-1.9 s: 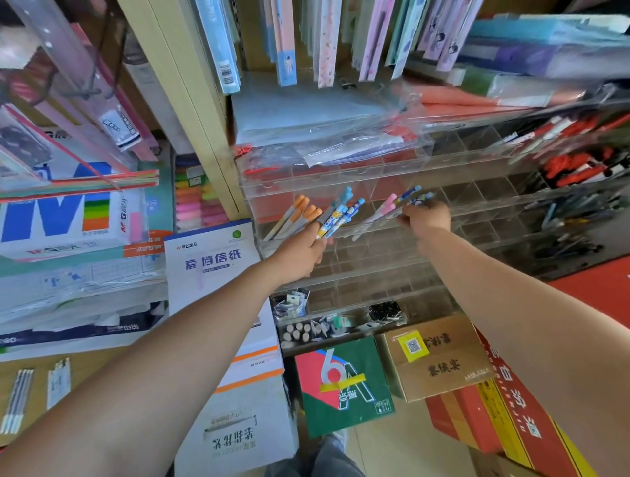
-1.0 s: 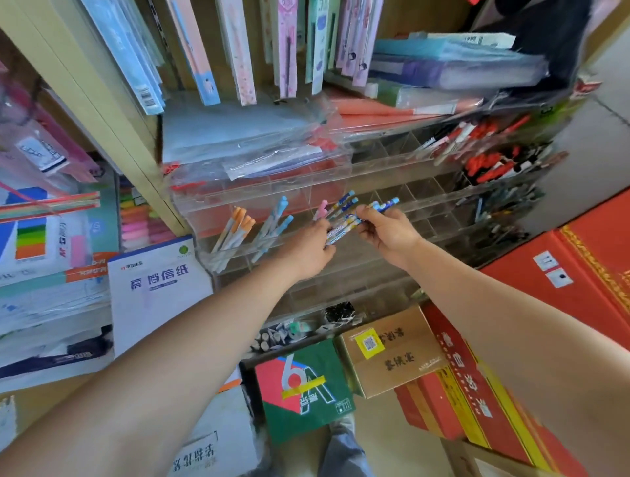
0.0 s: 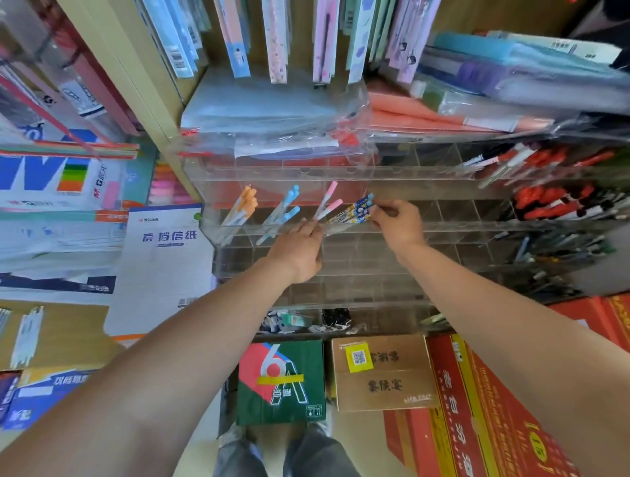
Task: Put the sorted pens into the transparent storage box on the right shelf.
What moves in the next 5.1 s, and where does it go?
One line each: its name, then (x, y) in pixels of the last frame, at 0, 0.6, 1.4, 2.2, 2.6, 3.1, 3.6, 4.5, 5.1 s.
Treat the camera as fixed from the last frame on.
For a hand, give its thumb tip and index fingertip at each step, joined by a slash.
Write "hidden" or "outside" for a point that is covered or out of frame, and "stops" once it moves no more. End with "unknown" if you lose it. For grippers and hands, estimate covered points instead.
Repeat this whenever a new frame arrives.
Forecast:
bunch of white pens: (23, 337) (23, 337) (23, 337) (23, 337) (29, 331) (30, 324) (34, 324) (18, 316) outside
bunch of white pens: (33, 336) (33, 336) (33, 336) (33, 336) (41, 330) (58, 322) (63, 329) (43, 321) outside
left hand: (320, 252)/(322, 217) (206, 248)/(213, 242) outside (10, 346)/(11, 344) (27, 344)/(17, 332) (30, 338)/(21, 330) (25, 332)/(23, 328) (20, 316)/(25, 323) outside
right hand: (371, 211)/(371, 206) (240, 229)/(239, 234) (15, 368)/(30, 346) (29, 331)/(52, 326) (33, 334)/(56, 322) (55, 337)/(72, 322) (64, 339)/(80, 322) (36, 314)/(37, 321) outside

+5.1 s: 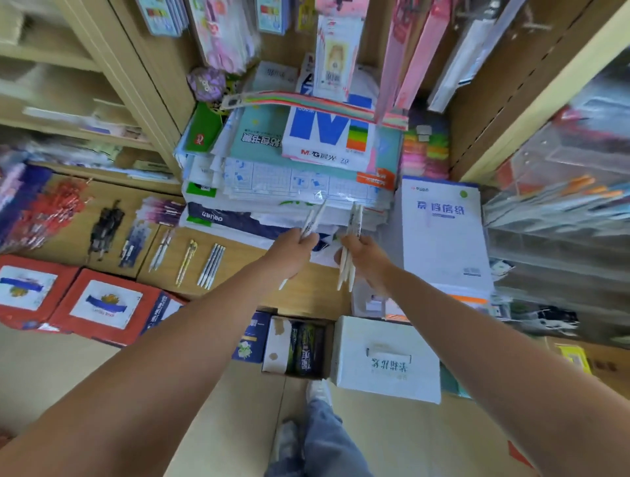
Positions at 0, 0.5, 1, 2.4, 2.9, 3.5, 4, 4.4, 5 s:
bunch of white pens: (307, 231) (421, 246) outside outside outside outside outside outside hidden
bunch of white pens: (350, 247) (482, 264) outside outside outside outside outside outside hidden
left hand: (316, 233)/(312, 245) (428, 252)/(418, 263) outside/(628, 218) outside outside outside outside (514, 272)/(510, 273) (230, 331)/(227, 315)
right hand: (342, 237)/(338, 253) (469, 259)/(464, 269) outside outside outside outside outside (547, 273)/(544, 276) (270, 312)/(266, 291)

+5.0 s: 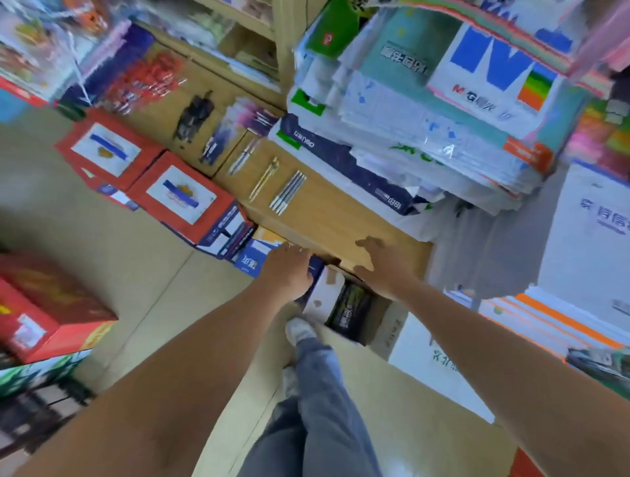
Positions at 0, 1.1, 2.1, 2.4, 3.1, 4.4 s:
bunch of grey-and-white pens: (287, 193) (287, 193) (297, 195) (300, 198) (370, 187) outside
pair of yellow pens: (264, 179) (264, 179) (272, 170) (274, 176) (342, 143) outside
left hand: (309, 268)/(307, 250) (262, 187)/(257, 178) (268, 181)/(263, 174) (269, 187)/(265, 182) (334, 161)/(333, 167) outside
right hand: (357, 264)/(356, 239) (286, 187)/(311, 190) (303, 200)/(308, 197) (307, 203)/(309, 200) (371, 166)/(361, 175) outside

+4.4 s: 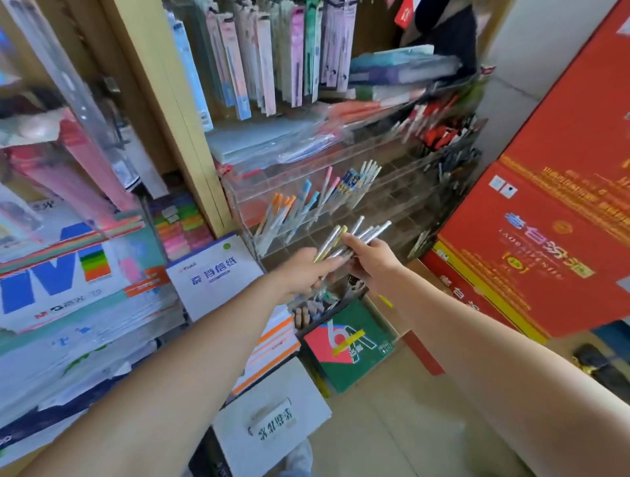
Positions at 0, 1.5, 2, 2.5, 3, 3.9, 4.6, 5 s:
bunch of grey-and-white pens: (358, 242) (380, 175) (380, 174) (381, 173) (381, 173) (381, 173) hidden hidden
pair of yellow pens: (329, 245) (375, 157) (413, 141) (433, 131) (422, 147) (412, 163) hidden hidden
left hand: (344, 254)/(331, 265) (362, 178)/(363, 184) (395, 167)/(398, 172) (401, 179)/(391, 166) (390, 198)/(385, 175) (322, 247)/(321, 244) outside outside
right hand: (341, 234)/(353, 249) (385, 164)/(390, 163) (397, 161)/(396, 162) (429, 133)/(430, 137) (410, 156)/(414, 155) (342, 222)/(342, 228) outside outside

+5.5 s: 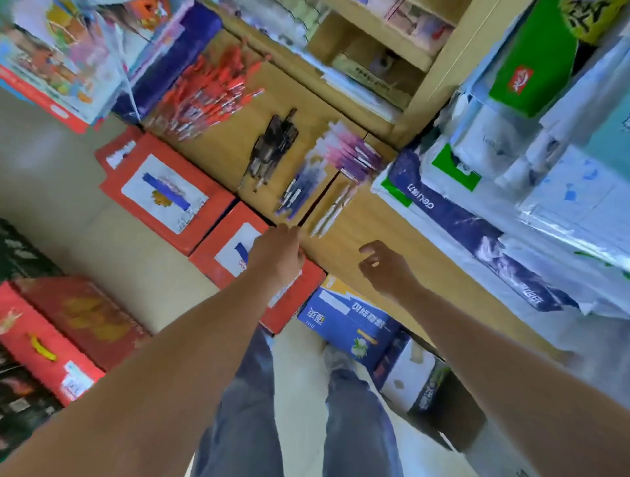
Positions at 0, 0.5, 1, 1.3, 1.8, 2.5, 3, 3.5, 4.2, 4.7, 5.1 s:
pair of pale pink-and-white pens: (335, 208) (335, 208) (346, 202) (349, 221) (393, 242) outside outside outside outside outside outside
dark blue pens with frosted caps: (300, 188) (300, 188) (309, 175) (308, 179) (366, 204) (578, 348) outside outside outside outside outside
left hand: (296, 245)/(296, 232) (308, 198)/(294, 169) (306, 195)/(293, 173) (303, 185)/(294, 175) (358, 216)/(351, 211) (584, 368)/(561, 356) outside outside outside outside outside
right hand: (362, 262)/(359, 253) (325, 202)/(352, 207) (336, 216)/(352, 210) (342, 215)/(347, 221) (389, 233)/(385, 237) outside outside outside outside outside outside

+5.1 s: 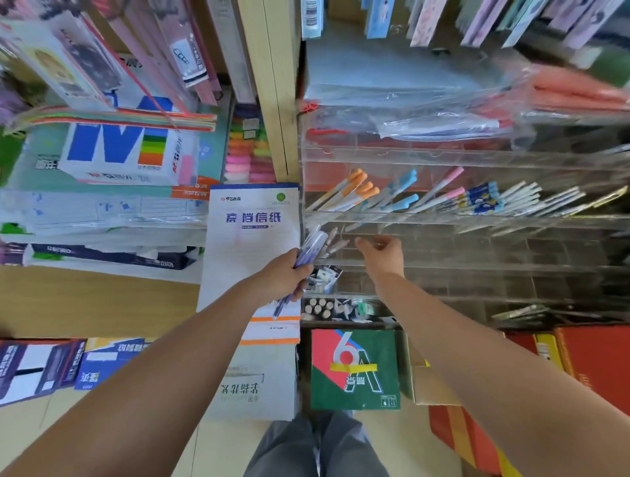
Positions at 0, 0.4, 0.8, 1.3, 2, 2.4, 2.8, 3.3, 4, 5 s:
dark blue pens with frosted caps: (306, 258) (347, 278) (402, 289) (428, 254) (378, 249) (366, 248) (366, 248) hidden hidden hidden
left hand: (309, 265)/(307, 268) (350, 292)/(342, 298) (386, 316)/(378, 313) (387, 289)/(373, 266) (325, 286)/(334, 249) (320, 286)/(332, 256) (269, 308)/(277, 296) (12, 403)/(22, 393) outside outside
right hand: (357, 237)/(373, 240) (342, 263)/(355, 268) (410, 270)/(417, 274) (427, 237)/(434, 245) (376, 241)/(379, 248) (378, 255)/(396, 245) (319, 295)/(315, 293) (74, 363)/(65, 367) outside outside/(2, 239)

